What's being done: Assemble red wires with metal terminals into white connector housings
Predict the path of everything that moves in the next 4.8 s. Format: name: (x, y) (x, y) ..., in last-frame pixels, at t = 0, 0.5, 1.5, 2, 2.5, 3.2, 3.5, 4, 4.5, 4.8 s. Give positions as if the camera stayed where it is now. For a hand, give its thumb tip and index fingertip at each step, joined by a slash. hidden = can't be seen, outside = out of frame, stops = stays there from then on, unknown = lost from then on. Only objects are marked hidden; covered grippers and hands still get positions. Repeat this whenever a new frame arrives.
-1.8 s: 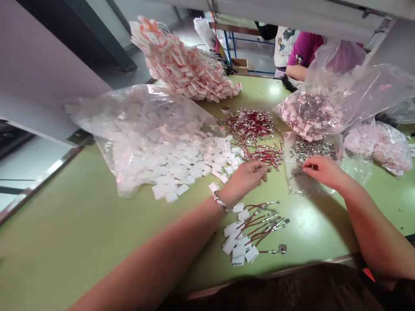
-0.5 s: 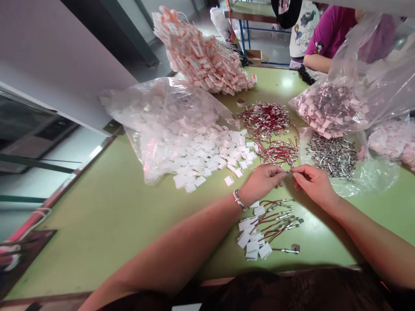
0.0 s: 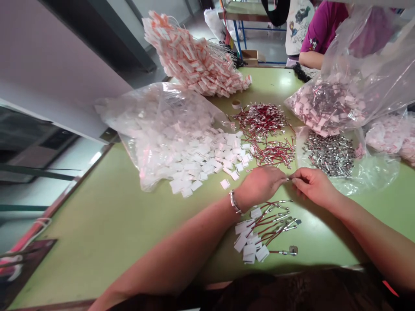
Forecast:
red wire with metal ends: (280, 180) (271, 195) stops
small metal terminal: (289, 178) (286, 191) stops
red wire with metal ends: hidden (280, 161) (279, 177) (277, 182) (272, 188) stops
small metal terminal: hidden (318, 160) (289, 175) (288, 180) (289, 185) stops
red wire with metal ends: hidden hidden hidden hidden (263, 158) (270, 157) (280, 172) (281, 184) (274, 189) (274, 189)
small metal terminal: hidden hidden hidden hidden (321, 157) (311, 157) (289, 170) (288, 184) (291, 188) (291, 188)
left hand: (287, 179)/(285, 181) (280, 165)/(282, 168) (284, 178)/(282, 186) (285, 181)/(284, 185) (264, 158)/(262, 164) (273, 159)/(273, 165) (285, 173)/(286, 180) (283, 184)/(284, 187) (271, 165)/(275, 170) (274, 160)/(276, 161)
right hand: (292, 181)/(289, 185) (319, 163)/(314, 164) (294, 179)/(290, 183) (292, 181)/(292, 188) (321, 157)/(318, 161) (311, 162)/(307, 162) (294, 172)/(287, 173) (290, 185)/(289, 191) (306, 165)/(305, 171) (307, 162)/(308, 165)

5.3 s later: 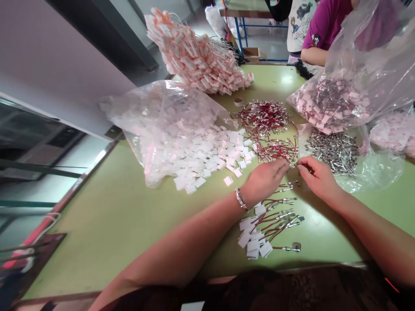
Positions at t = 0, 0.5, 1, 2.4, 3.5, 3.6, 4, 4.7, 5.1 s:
red wire with metal ends: (285, 166) (284, 169) (285, 180) (287, 169) (280, 186) (280, 186) (280, 186) hidden hidden
small metal terminal: (296, 165) (293, 169) (292, 179) (295, 169) (294, 180) (294, 180) (294, 180) hidden hidden
red wire with metal ends: hidden hidden hidden hidden hidden hidden (272, 151) (273, 153) (285, 161)
small metal terminal: hidden hidden hidden hidden hidden hidden (315, 154) (300, 163) (295, 159)
left hand: (287, 167)/(287, 173) (290, 170)/(290, 177) (289, 180)/(285, 188) (290, 169)/(291, 176) (279, 162)/(280, 167) (278, 161)/(280, 166) (273, 152)/(276, 154) (274, 153)/(277, 156) (287, 163)/(287, 171)
right hand: (299, 167)/(297, 170) (296, 172)/(296, 177) (294, 180)/(300, 190) (298, 168)/(302, 170) (320, 159)/(318, 159) (317, 161)/(317, 161) (316, 159)/(318, 161) (300, 165)/(302, 168) (300, 162)/(294, 161)

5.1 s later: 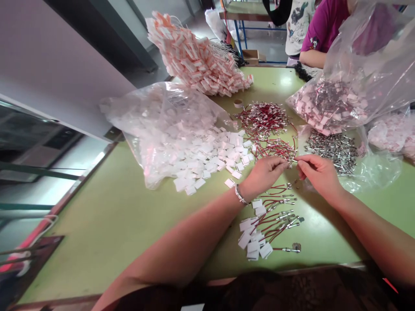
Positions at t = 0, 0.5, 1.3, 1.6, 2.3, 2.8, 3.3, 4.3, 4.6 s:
red wire with metal ends: (285, 162) (283, 177) (274, 179) (274, 179) (274, 179) hidden hidden hidden hidden
small metal terminal: (294, 160) (291, 176) (291, 180) (291, 180) (291, 180) hidden hidden hidden hidden
red wire with metal ends: hidden hidden (262, 154) (262, 150) (260, 142) (282, 167) (282, 177) (275, 181) (275, 181)
small metal terminal: hidden hidden (316, 157) (313, 157) (302, 159) (290, 165) (288, 176) hidden hidden
left hand: (287, 164)/(287, 172) (286, 176)/(286, 180) (259, 157)/(262, 159) (263, 153)/(264, 153) (261, 143)/(266, 140) (286, 168)/(284, 175) (287, 176)/(283, 182) (279, 159)/(283, 160) (268, 144)/(272, 144)
right hand: (300, 163)/(294, 162) (294, 176)/(292, 182) (319, 158)/(318, 160) (317, 161)/(316, 164) (305, 161)/(304, 163) (292, 168)/(291, 171) (290, 177)/(293, 183) (319, 160)/(318, 159) (320, 159)/(317, 157)

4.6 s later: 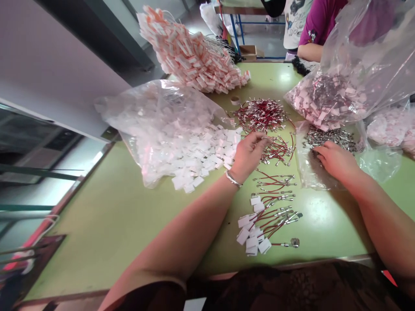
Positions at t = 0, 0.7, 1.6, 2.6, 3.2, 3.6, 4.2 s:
red wire with metal ends: (265, 140) (255, 130) (282, 162) (283, 172) (284, 161) (283, 164) (281, 169)
small metal terminal: hidden (308, 148) (290, 161) (289, 169) (294, 158) (290, 161) (287, 168)
left hand: (265, 141)/(269, 140) (257, 132)/(257, 133) (287, 161)/(285, 170) (282, 164)/(294, 143) (286, 163)/(280, 176) (285, 165)/(281, 176) (278, 171)/(283, 169)
right hand: (318, 155)/(315, 153) (311, 153)/(306, 150) (293, 165)/(288, 165) (290, 170)/(290, 176) (297, 161)/(294, 162) (294, 165)/(288, 167) (290, 172)/(287, 176)

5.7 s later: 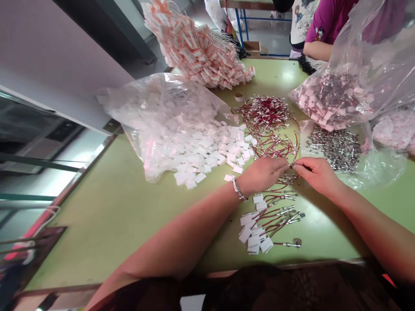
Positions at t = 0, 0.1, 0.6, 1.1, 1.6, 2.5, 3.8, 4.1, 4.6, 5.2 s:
red wire with metal ends: (285, 166) (285, 167) (278, 174) hidden hidden hidden hidden hidden hidden hidden
small metal terminal: (292, 165) (292, 167) (291, 174) hidden hidden hidden hidden hidden hidden hidden
bunch of red wires with terminals: (284, 180) (284, 180) (278, 182) (277, 161) (271, 167) (260, 158) stops
white connector housing: hidden hidden hidden hidden hidden (243, 171) (262, 178) (261, 179) (257, 198) (257, 198)
red wire with metal ends: hidden hidden hidden hidden hidden (281, 149) (278, 182) (277, 181) (276, 195) (276, 195)
left hand: (287, 167)/(283, 176) (282, 171)/(281, 176) (269, 184)/(277, 173) (272, 160)/(275, 159) (266, 161)/(270, 155) (244, 174)/(245, 172) (264, 178)/(259, 178) (258, 171)/(258, 165) (246, 161)/(252, 159) (252, 159)/(255, 158)
right hand: (294, 167)/(294, 174) (293, 170)/(296, 178) (293, 174)/(292, 176) (289, 159)/(291, 159) (289, 166)/(292, 166) (279, 152)/(281, 158) (268, 182)/(276, 189) (267, 187)/(274, 194) (274, 165)/(276, 169) (273, 165)/(273, 168)

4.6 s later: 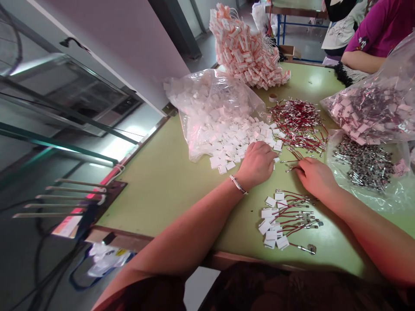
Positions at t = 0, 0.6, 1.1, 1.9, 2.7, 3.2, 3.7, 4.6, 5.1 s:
white connector housing: hidden (281, 159) (283, 163) (287, 184) (291, 201) stops
red wire with metal ends: hidden (295, 166) (295, 167) (298, 185) (307, 207) stops
white connector housing: hidden hidden hidden (275, 167) (276, 169) (277, 166) (282, 170) (281, 203) (281, 203)
red wire with metal ends: hidden hidden hidden hidden (296, 168) (290, 174) (293, 173) (292, 187) (292, 187)
left hand: (273, 160)/(278, 159) (279, 159)/(282, 158) (281, 165)/(286, 163) (288, 188)/(289, 185) (274, 170)/(278, 168) (278, 162)/(278, 164) (282, 168)/(285, 167) (268, 160)/(269, 158) (268, 160)/(269, 160)
right hand: (298, 168)/(299, 172) (298, 168)/(297, 171) (300, 168)/(296, 171) (298, 180)/(299, 187) (301, 164)/(300, 167) (292, 177)/(292, 182) (294, 175)/(295, 183) (301, 158)/(302, 159) (304, 160)/(304, 161)

